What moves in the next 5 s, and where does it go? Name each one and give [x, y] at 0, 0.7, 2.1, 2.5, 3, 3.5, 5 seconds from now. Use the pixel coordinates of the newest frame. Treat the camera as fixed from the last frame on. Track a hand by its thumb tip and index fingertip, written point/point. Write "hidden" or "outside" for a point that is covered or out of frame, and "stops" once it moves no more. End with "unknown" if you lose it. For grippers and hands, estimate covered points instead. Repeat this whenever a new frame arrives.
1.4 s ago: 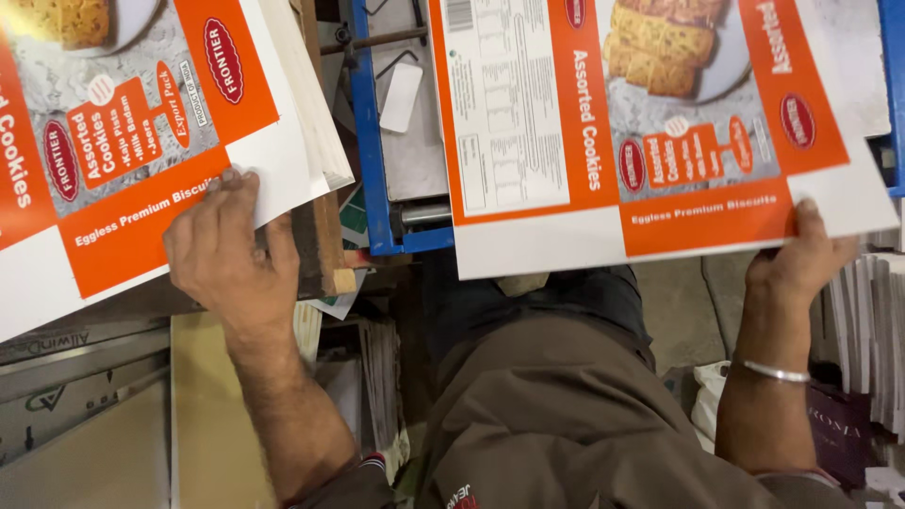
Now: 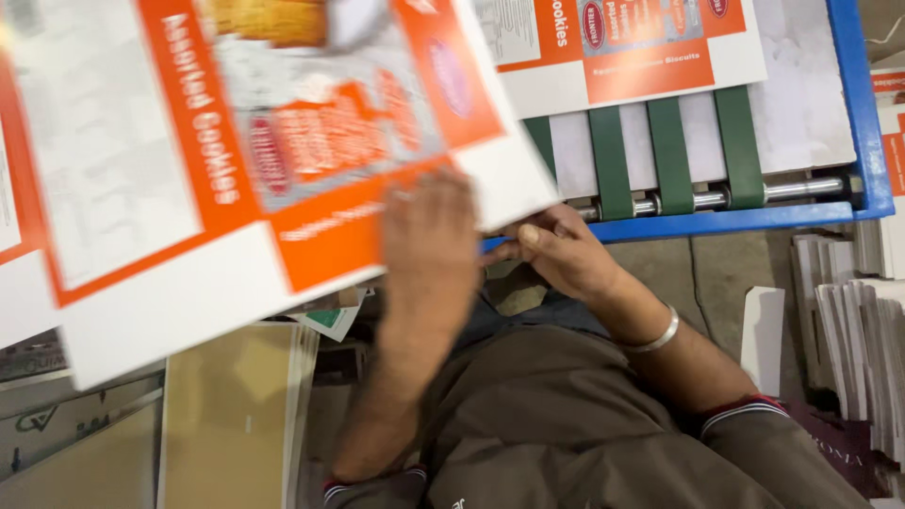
orange and white printed cookie box sheet: [240, 127] [595, 78] [579, 65] [579, 65] [579, 65] hidden hidden
orange and white printed cookie box sheet: [17, 254] [17, 254] [100, 164] [216, 167] [506, 112] [626, 94] [595, 52]
orange and white printed cookie box sheet: hidden hidden hidden outside outside [84, 173] [148, 20]
left hand: [459, 222]/[449, 169] [286, 194]/[278, 162] [267, 222]/[248, 179] [428, 230]/[418, 177] [394, 222]/[327, 161] [286, 186]/[259, 166] [249, 174]/[232, 150]
right hand: [531, 220]/[506, 180] [813, 148]/[815, 124] [715, 198]/[701, 191] [590, 216]/[557, 186] [713, 156]/[725, 122] [808, 184]/[820, 162] [728, 190]/[714, 186]

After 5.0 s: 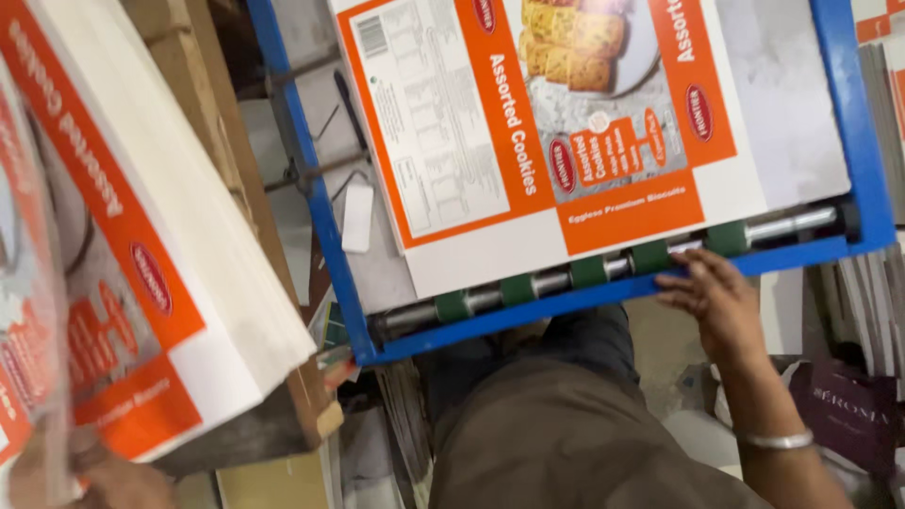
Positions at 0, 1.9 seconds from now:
orange and white printed cookie box sheet: [28, 269] [4, 180]
left hand: [168, 393]/[144, 376] [342, 261]/[299, 233]
right hand: [699, 262]/[686, 249] [557, 170]/[531, 153]

